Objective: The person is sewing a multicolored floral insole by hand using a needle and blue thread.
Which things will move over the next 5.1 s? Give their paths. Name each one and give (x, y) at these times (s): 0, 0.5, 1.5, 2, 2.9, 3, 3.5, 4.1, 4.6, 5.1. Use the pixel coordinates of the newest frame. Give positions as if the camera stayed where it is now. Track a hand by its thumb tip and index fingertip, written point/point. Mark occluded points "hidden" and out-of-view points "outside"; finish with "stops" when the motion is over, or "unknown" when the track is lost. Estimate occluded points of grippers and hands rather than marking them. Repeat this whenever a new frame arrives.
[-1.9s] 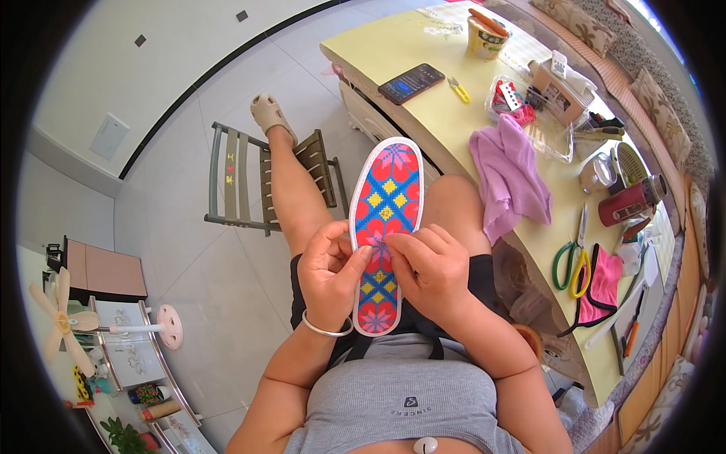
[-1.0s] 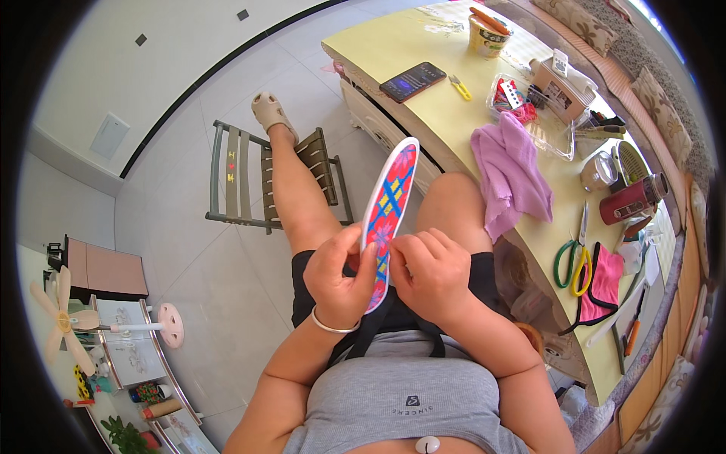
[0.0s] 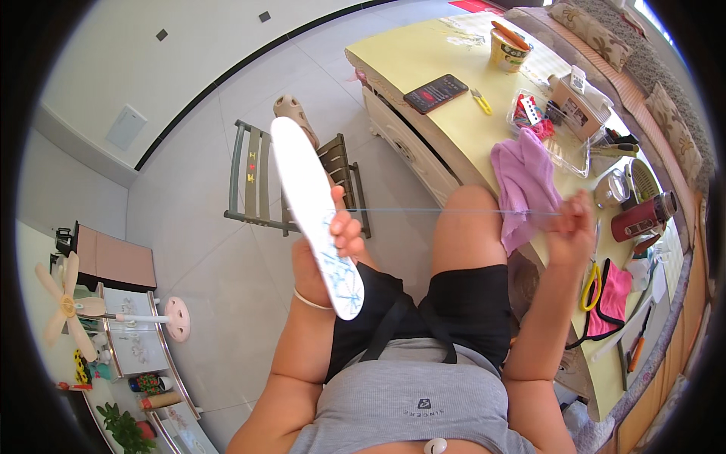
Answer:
multicolored floral insole: (314, 213) (360, 235) (416, 247) (426, 254) (359, 213) (375, 216) (407, 238) (409, 237) (410, 225) (427, 240)
needle with blue thread: (547, 213) (390, 246) hidden hidden (594, 210) (607, 219) (412, 245) (409, 246) (406, 241) (450, 225)
left hand: (313, 217)/(339, 191) (355, 229)/(402, 227) (394, 249)/(394, 232) (403, 256)/(402, 241) (351, 220)/(348, 213) (362, 225)/(359, 216) (395, 250)/(390, 237) (398, 255)/(391, 243) (394, 249)/(387, 235) (400, 252)/(398, 234)
right hand: (583, 200)/(580, 189) (403, 256)/(399, 248) (421, 255)/(416, 245) (431, 254)/(427, 234) (631, 214)/(628, 203) (639, 216)/(639, 206) (422, 256)/(423, 247) (419, 257)/(418, 247) (419, 247)/(420, 241) (426, 235)/(412, 226)

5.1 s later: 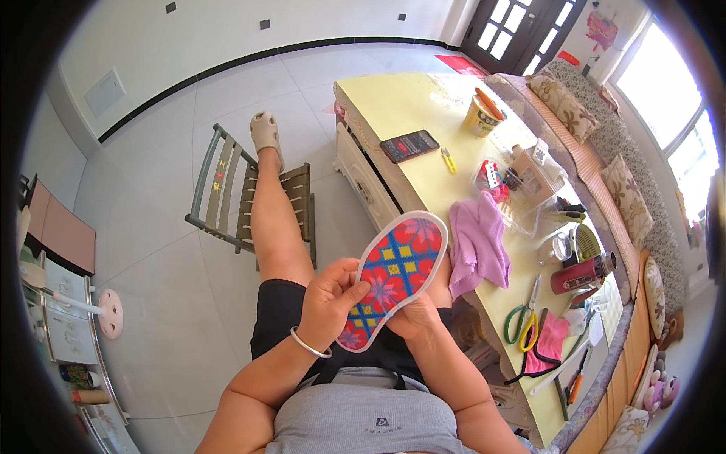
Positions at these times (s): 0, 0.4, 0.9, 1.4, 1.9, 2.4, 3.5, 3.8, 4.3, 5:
multicolored floral insole: (392, 278) (382, 270) (351, 266) (336, 269) (377, 280) (386, 285) (346, 275) (386, 290) (385, 280) (344, 258)
needle with blue thread: (412, 268) (435, 262) (452, 272) (357, 275) hidden hidden (372, 287) (413, 286) (479, 282) (551, 273)
left hand: (367, 286)/(367, 270) (354, 277)/(355, 260) (343, 267)/(372, 254) (329, 261)/(374, 263) (358, 278)/(365, 262) (366, 286)/(371, 270) (337, 269)/(381, 275) (364, 290)/(367, 276) (366, 286)/(363, 275) (334, 262)/(328, 253)
right hand: (390, 274)/(377, 264) (457, 250)/(452, 241) (464, 259)/(462, 250) (370, 286)/(370, 278) (378, 286)/(376, 275) (388, 289)/(383, 279) (377, 290)/(382, 295) (392, 288)/(387, 278) (406, 273)/(409, 262) (587, 279)/(588, 265)

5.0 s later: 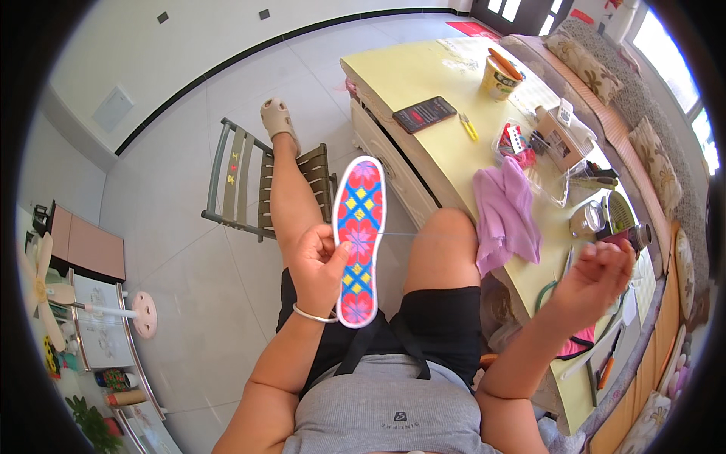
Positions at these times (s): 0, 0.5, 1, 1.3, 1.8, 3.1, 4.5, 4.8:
multicolored floral insole: (358, 239) (387, 254) (393, 252) (399, 251) (420, 273) (333, 255) (336, 225) (380, 252)
needle with blue thread: (583, 250) (389, 262) (387, 267) (389, 267) hidden (365, 265) (563, 242) (411, 253)
left hand: (348, 245)/(341, 236) (373, 269)/(365, 257) (379, 275)/(370, 267) (380, 275)/(373, 265) (389, 279)/(387, 257) (328, 243)/(381, 249) (324, 232)/(316, 222) (363, 258)/(358, 248)
right hand: (622, 257)/(623, 240) (398, 270)/(400, 264) (395, 275)/(397, 272) (392, 275)/(397, 273) (420, 261)/(404, 250) (381, 274)/(378, 265) (604, 248)/(602, 237) (439, 260)/(442, 249)

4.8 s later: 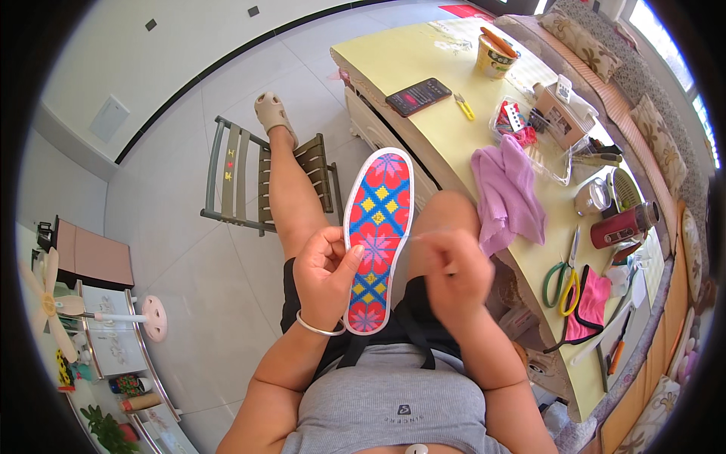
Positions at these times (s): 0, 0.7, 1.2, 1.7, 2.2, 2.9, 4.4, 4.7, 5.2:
multicolored floral insole: (377, 238) (383, 243) (387, 241) (386, 233) (424, 274) (339, 243) (409, 266) (397, 252) (360, 231)
needle with blue thread: (408, 238) (385, 249) (382, 253) hidden hidden (369, 245) hidden hidden (466, 239)
left hand: (360, 246)/(353, 235) (367, 255)/(362, 243) (374, 259)/(367, 254) (363, 252)/(358, 237) (380, 271)/(380, 248) (335, 231)/(382, 231) (383, 265)/(384, 250) (374, 255)/(372, 241) (348, 237)/(340, 224)
right hand: (438, 244)/(440, 233) (394, 259)/(395, 250) (392, 260)/(392, 255) (431, 240)/(435, 232) (443, 229)/(434, 224) (385, 255)/(382, 245) (416, 258)/(411, 233) (423, 241)/(422, 225) (520, 227)/(514, 220)

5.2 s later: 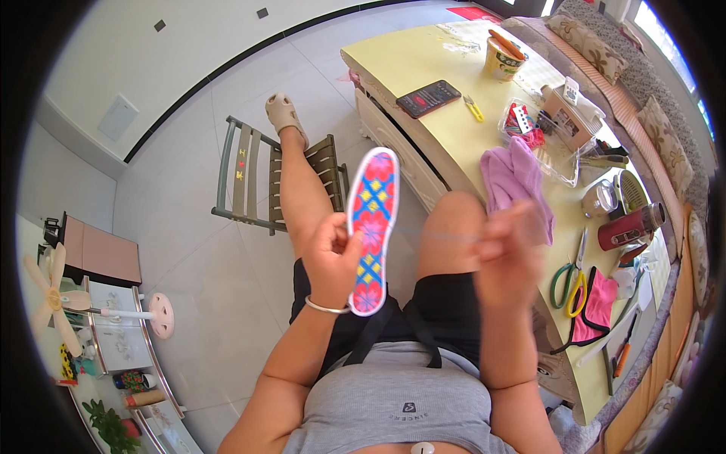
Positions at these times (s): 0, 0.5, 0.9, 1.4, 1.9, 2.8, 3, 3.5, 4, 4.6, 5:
multicolored floral insole: (371, 229) (398, 244) (398, 244) (399, 241) (396, 237) (432, 272) (335, 225) (354, 241) (350, 242) (403, 254) (418, 264)
needle with blue thread: (476, 237) (411, 243) (395, 247) (400, 249) (405, 251) (492, 231) (506, 228) (388, 241) (379, 247) (429, 261) (418, 257)
left hand: (359, 235)/(351, 222) (382, 249)/(374, 234) (381, 252)/(374, 238) (384, 258)/(375, 245) (383, 254)/(376, 244) (394, 265)/(395, 240) (336, 230)/(347, 204) (353, 232)/(397, 232) (350, 234)/(397, 234) (378, 249)/(395, 235) (394, 261)/(398, 245)
right hand: (528, 226)/(522, 219) (422, 251)/(424, 241) (408, 257)/(407, 248) (407, 262)/(408, 252) (410, 258)/(413, 255) (444, 229)/(427, 226) (535, 211)/(530, 205) (407, 248)/(404, 240) (394, 256)/(391, 250) (408, 255)/(402, 245) (426, 253)/(419, 232)

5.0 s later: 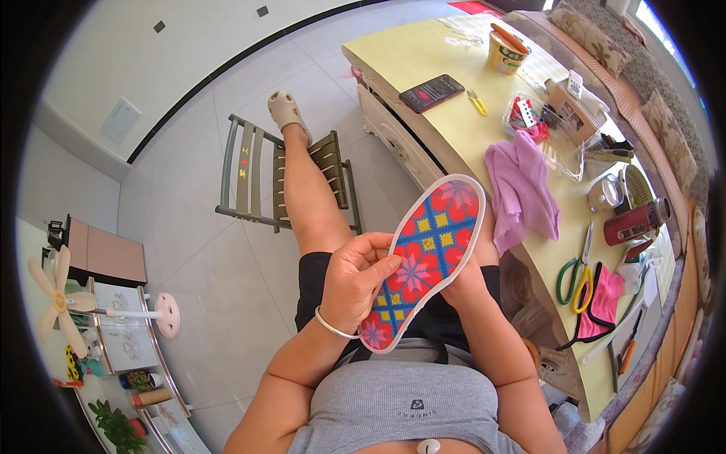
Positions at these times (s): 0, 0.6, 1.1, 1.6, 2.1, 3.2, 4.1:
multicolored floral insole: (422, 260) (414, 253) (381, 230) (400, 241) (400, 243) (408, 234) (312, 213)
needle with blue thread: (422, 253) (404, 248) (582, 211) (403, 241) (400, 241) hidden (548, 219)
left hand: (397, 258)/(402, 241) (403, 257)/(397, 240) (366, 235)/(359, 218) (384, 250)/(377, 233) (384, 251)/(380, 234) (383, 249)/(377, 228) (309, 213)/(337, 193)
right hand: (429, 249)/(423, 228) (416, 252)/(417, 246) (607, 214)/(607, 201) (413, 253)/(413, 245) (411, 253)/(411, 244) (452, 237)/(450, 230) (566, 202)/(563, 195)

